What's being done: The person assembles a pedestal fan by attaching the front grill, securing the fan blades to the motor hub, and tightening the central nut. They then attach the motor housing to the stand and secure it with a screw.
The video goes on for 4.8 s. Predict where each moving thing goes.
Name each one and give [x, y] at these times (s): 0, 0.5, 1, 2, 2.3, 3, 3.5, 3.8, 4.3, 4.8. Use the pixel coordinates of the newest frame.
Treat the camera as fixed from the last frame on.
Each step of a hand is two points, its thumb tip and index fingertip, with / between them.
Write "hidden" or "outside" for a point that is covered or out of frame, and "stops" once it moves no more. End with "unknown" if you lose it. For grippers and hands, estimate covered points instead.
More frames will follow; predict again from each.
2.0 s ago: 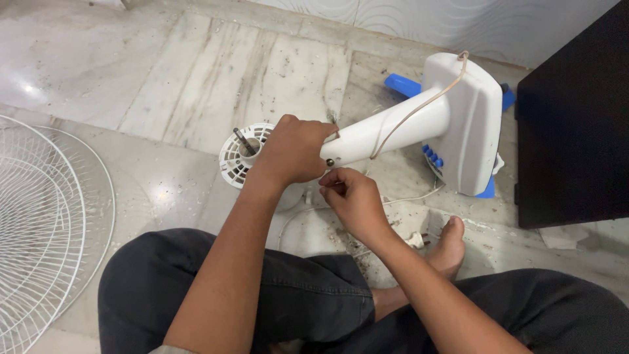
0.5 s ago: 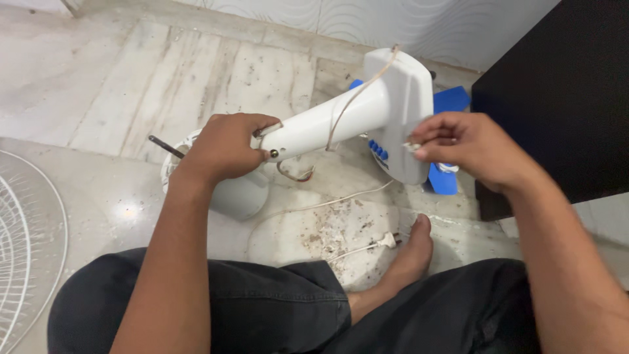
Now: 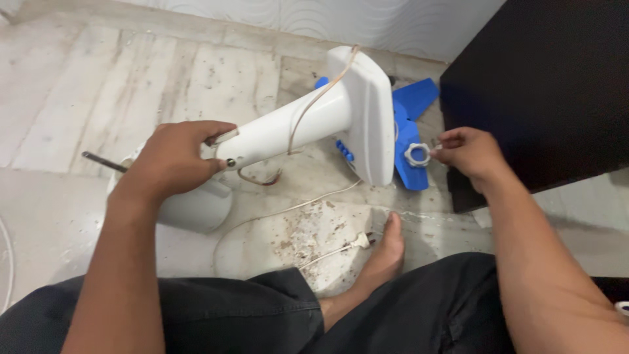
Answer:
white fan stand with motor housing: [293, 128] [297, 126] [296, 127] [285, 130] [287, 131] [278, 124] [285, 122] [292, 126] [272, 133] [278, 146]
small white plastic knob: [436, 148] [427, 172] [419, 194] stops
left hand: [226, 165]/[231, 129] [224, 168]/[234, 132] [225, 168]/[235, 131] [217, 168]/[232, 135] [220, 169]/[236, 138] [222, 166]/[227, 131] [232, 187]/[237, 145] [248, 197]/[253, 163] [224, 201]/[236, 172] [233, 209]/[245, 193]
right hand: [432, 156]/[439, 142] [434, 185]/[447, 192] [449, 149]/[451, 152] [274, 193]/[273, 187] [275, 183]/[272, 163] [346, 138]/[372, 103] [350, 113]/[379, 72] [350, 110]/[374, 68] [327, 99]/[348, 57] [320, 109]/[337, 75]

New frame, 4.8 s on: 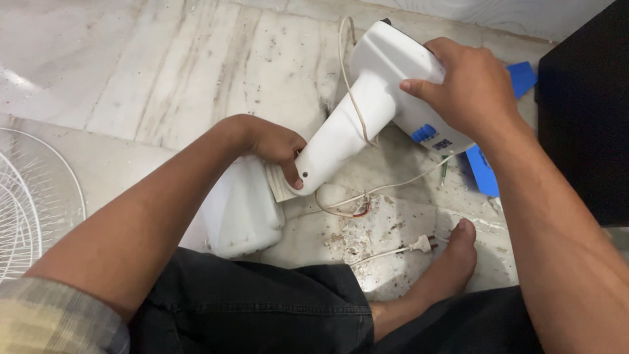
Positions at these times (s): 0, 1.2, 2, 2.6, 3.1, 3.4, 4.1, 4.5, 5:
white fan stand with motor housing: [352, 128] [302, 94] [350, 118] [356, 100] [353, 94] [357, 104] stops
green-handled screwdriver: [443, 171] [442, 148] [367, 89] [327, 129] [322, 121] [310, 129] [309, 140] [309, 140] [315, 137]
left hand: [297, 190]/[307, 175] [274, 157]/[271, 140] [321, 185]/[310, 161] [322, 179]/[317, 163] [317, 157]/[317, 158] [317, 161]/[321, 158] [321, 155]/[325, 124] [318, 158]/[326, 130] [319, 160]/[325, 129]
right hand: [404, 90]/[428, 52] [442, 159]/[450, 146] [365, 116]/[378, 93] [327, 152]/[332, 134] [324, 145]/[329, 130] [326, 141]/[327, 125] [320, 157]/[314, 136] [321, 158]/[312, 140] [324, 159]/[316, 145]

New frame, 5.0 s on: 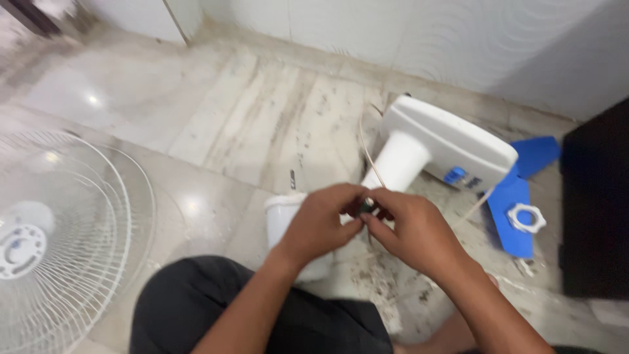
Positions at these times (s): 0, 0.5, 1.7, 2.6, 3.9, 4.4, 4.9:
white fan stand with motor housing: [392, 170] [392, 170] [392, 170] [392, 170] [392, 170] [392, 170] [405, 193]
green-handled screwdriver: [366, 207] [361, 207] [402, 238] [363, 227] [308, 208] [343, 253] [375, 258]
left hand: [362, 220]/[369, 195] [363, 221]/[371, 198] [367, 222]/[366, 200] [370, 224]/[361, 213] [367, 221]/[358, 209] [372, 230]/[362, 210] [354, 260]/[363, 222]
right hand: [367, 220]/[361, 207] [366, 221]/[360, 205] [374, 226]/[371, 212] [371, 217]/[373, 207] [371, 218]/[373, 206] [369, 218]/[374, 209] [426, 307]/[429, 274]

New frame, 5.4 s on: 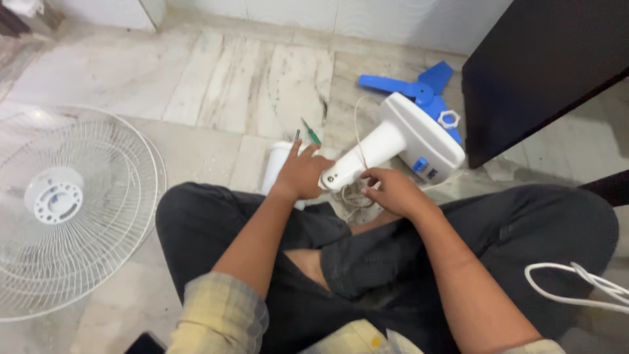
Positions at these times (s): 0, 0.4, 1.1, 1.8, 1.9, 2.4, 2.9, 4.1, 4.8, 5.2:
white fan stand with motor housing: [369, 152] [366, 137] stops
green-handled screwdriver: [312, 134] [312, 134] [330, 121] [350, 108] [351, 112] [344, 140] [326, 130] stops
left hand: [318, 187]/[331, 165] [318, 164]/[326, 160] [305, 130]/[305, 128] [340, 98]/[334, 98] [336, 112]/[332, 110] [320, 159]/[319, 159] [326, 154]/[327, 144] [328, 150]/[330, 148] [329, 149]/[328, 147] [327, 149]/[331, 140]
right hand: [363, 195]/[362, 182] [358, 197]/[357, 190] [347, 175]/[346, 172] [346, 161]/[351, 141] [345, 161]/[350, 139] [356, 149]/[356, 140] [336, 147]/[333, 134] [336, 146]/[334, 130] stops

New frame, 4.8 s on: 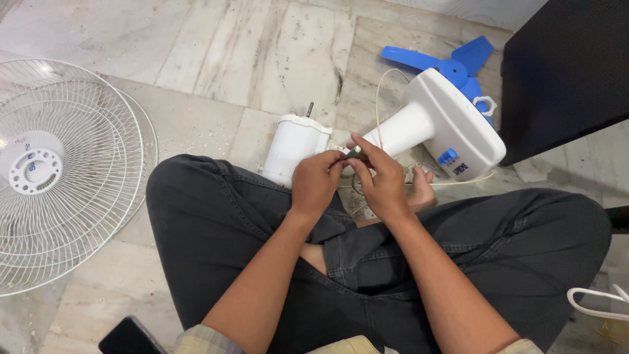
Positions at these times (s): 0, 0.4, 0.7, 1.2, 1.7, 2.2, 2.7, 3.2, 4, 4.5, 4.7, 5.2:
green-handled screwdriver: [352, 154] [351, 153] [350, 155] [343, 155] [344, 157] [345, 152] [347, 154] [346, 155] [337, 156] [341, 156] stops
left hand: [345, 159]/[344, 155] [343, 161]/[348, 148] [344, 161]/[342, 158] [340, 161]/[342, 154] [342, 161]/[347, 147] [339, 159]/[341, 151] [343, 161]/[343, 154] [342, 161]/[342, 154] [339, 161]/[340, 151] [336, 163]/[340, 150] [338, 161]/[345, 142] [340, 163]/[340, 155]
right hand: [352, 161]/[353, 135] [351, 161]/[351, 135] [351, 160]/[354, 138] [346, 163]/[352, 139] [346, 163]/[345, 146] [348, 159]/[355, 137] [351, 157]/[354, 147] [344, 160]/[352, 148] [345, 160]/[345, 150] [347, 160]/[349, 149] [348, 156]/[352, 150] [346, 160]/[347, 147]

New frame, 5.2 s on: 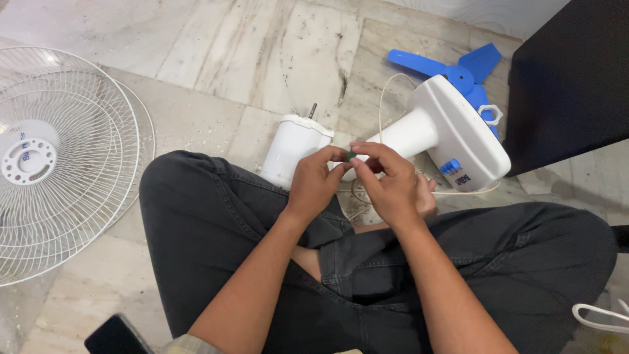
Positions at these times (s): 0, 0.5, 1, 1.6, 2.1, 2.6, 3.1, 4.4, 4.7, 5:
left hand: [345, 166]/[346, 157] [346, 162]/[349, 150] [348, 163]/[349, 148] [348, 166]/[350, 152] [345, 163]/[349, 148] [346, 167]/[343, 151] [348, 165]/[343, 157] [342, 166]/[346, 155] [347, 164]/[354, 143] [345, 168]/[345, 152]

